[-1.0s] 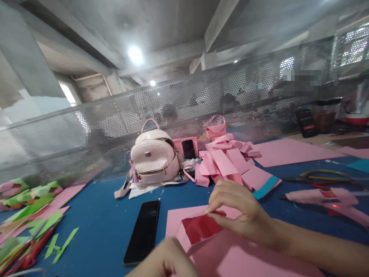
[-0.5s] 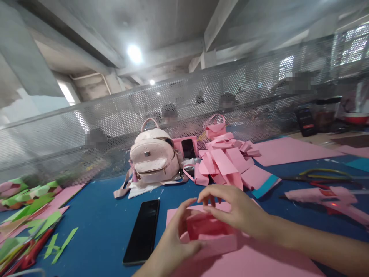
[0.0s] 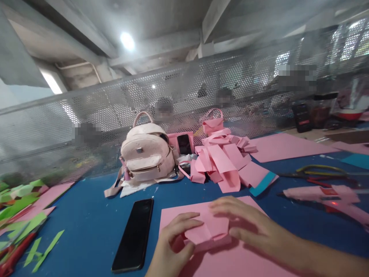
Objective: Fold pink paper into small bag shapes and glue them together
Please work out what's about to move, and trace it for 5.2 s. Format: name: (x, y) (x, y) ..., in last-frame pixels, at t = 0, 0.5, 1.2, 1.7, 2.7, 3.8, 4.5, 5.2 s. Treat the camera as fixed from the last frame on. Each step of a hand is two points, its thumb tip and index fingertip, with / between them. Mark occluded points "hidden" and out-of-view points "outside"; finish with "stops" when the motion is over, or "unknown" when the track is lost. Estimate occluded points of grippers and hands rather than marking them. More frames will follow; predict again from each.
small folded pink paper bag: (208, 229) (209, 222) (208, 224) (213, 227) (255, 256) (204, 195) (208, 200) (208, 200)
creased pink paper piece: (224, 163) (224, 163) (224, 163) (224, 163) (224, 163) (224, 163) (224, 163) (232, 141)
left hand: (194, 245)/(204, 223) (201, 253)/(203, 224) (207, 249)/(204, 223) (204, 249)/(198, 215) (213, 229)/(228, 213) (195, 178)/(194, 173) (205, 175)/(212, 160) (225, 129)/(221, 124)
right hand: (227, 226)/(211, 210) (229, 237)/(212, 230) (223, 236)/(218, 228) (230, 233)/(218, 217) outside outside outside outside

